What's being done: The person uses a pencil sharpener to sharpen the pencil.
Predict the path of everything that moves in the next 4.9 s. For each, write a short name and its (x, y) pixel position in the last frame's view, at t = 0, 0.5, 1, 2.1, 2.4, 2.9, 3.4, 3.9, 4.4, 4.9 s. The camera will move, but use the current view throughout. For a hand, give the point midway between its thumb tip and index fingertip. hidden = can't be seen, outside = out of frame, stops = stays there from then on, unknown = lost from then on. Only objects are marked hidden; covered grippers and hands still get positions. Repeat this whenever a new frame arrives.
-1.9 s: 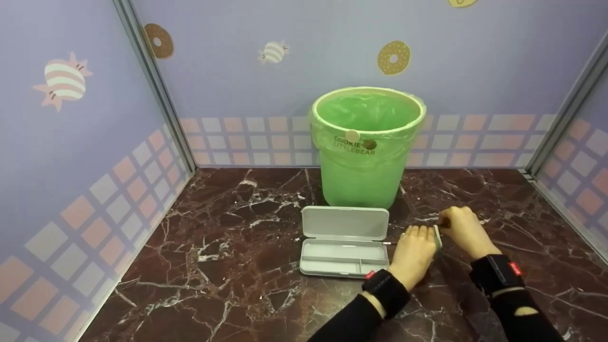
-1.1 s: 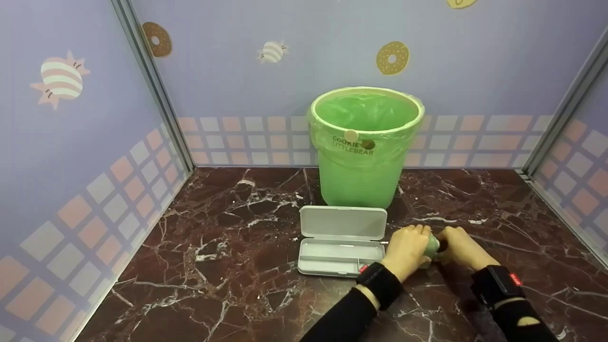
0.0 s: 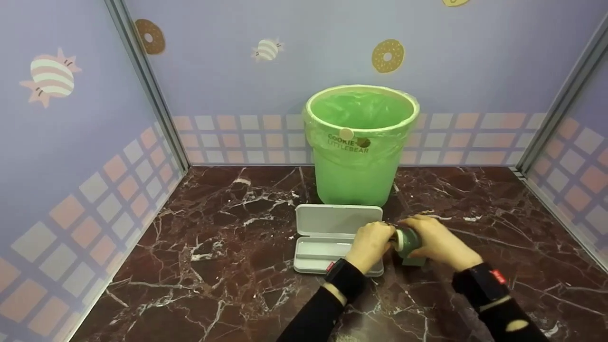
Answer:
green hand-crank pencil sharpener: (410, 245) (409, 245) (407, 245) (406, 246) (406, 246) (407, 246) (409, 245) (427, 243) stops
short dark pencil: hidden (392, 238) (386, 240) (360, 230) (360, 226) (358, 226) (338, 237) (333, 249) stops
left hand: (387, 237) (387, 237) (382, 238) (353, 232) (351, 231) (349, 230) (332, 236) (321, 244) (320, 246) (331, 238)
right hand: (403, 235) (402, 241) (404, 241) (405, 242) (405, 241) (404, 242) (405, 243) (423, 243) (421, 240) (419, 239)

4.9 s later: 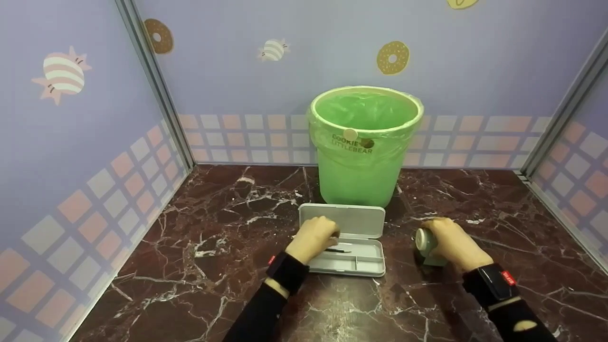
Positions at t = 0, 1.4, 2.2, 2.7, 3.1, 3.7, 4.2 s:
green hand-crank pencil sharpener: (429, 244) (409, 235) (391, 239) (383, 231) (380, 216) (372, 212) (374, 214)
left hand: (334, 237) (397, 235) (378, 236) (369, 238) (367, 221) stops
right hand: (421, 240) (408, 221) (394, 231) (385, 224) (383, 212) (377, 212) (375, 220)

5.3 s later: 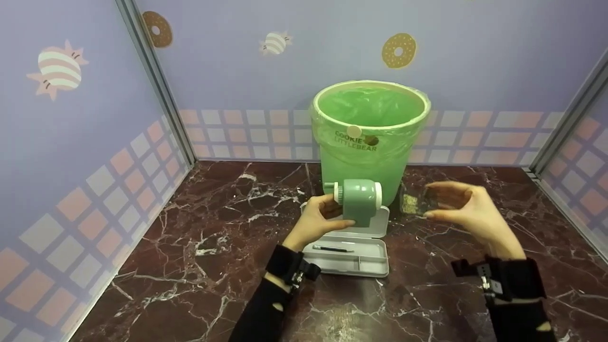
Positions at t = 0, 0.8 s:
clear plastic shavings drawer: (414, 201) (407, 92)
right hand: (424, 195) (405, 92)

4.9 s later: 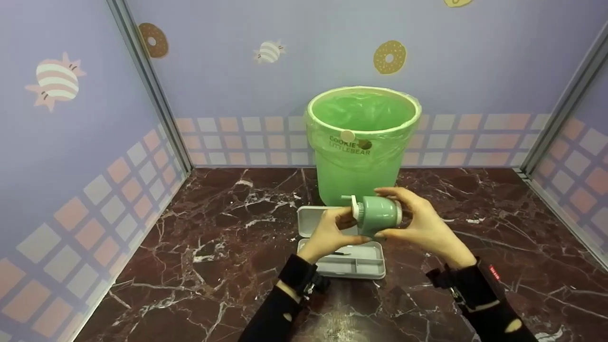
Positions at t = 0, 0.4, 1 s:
green hand-crank pencil sharpener: (377, 215) (393, 221) (417, 242)
left hand: (366, 221) (365, 225) (297, 222)
right hand: (374, 210) (388, 216) (410, 235)

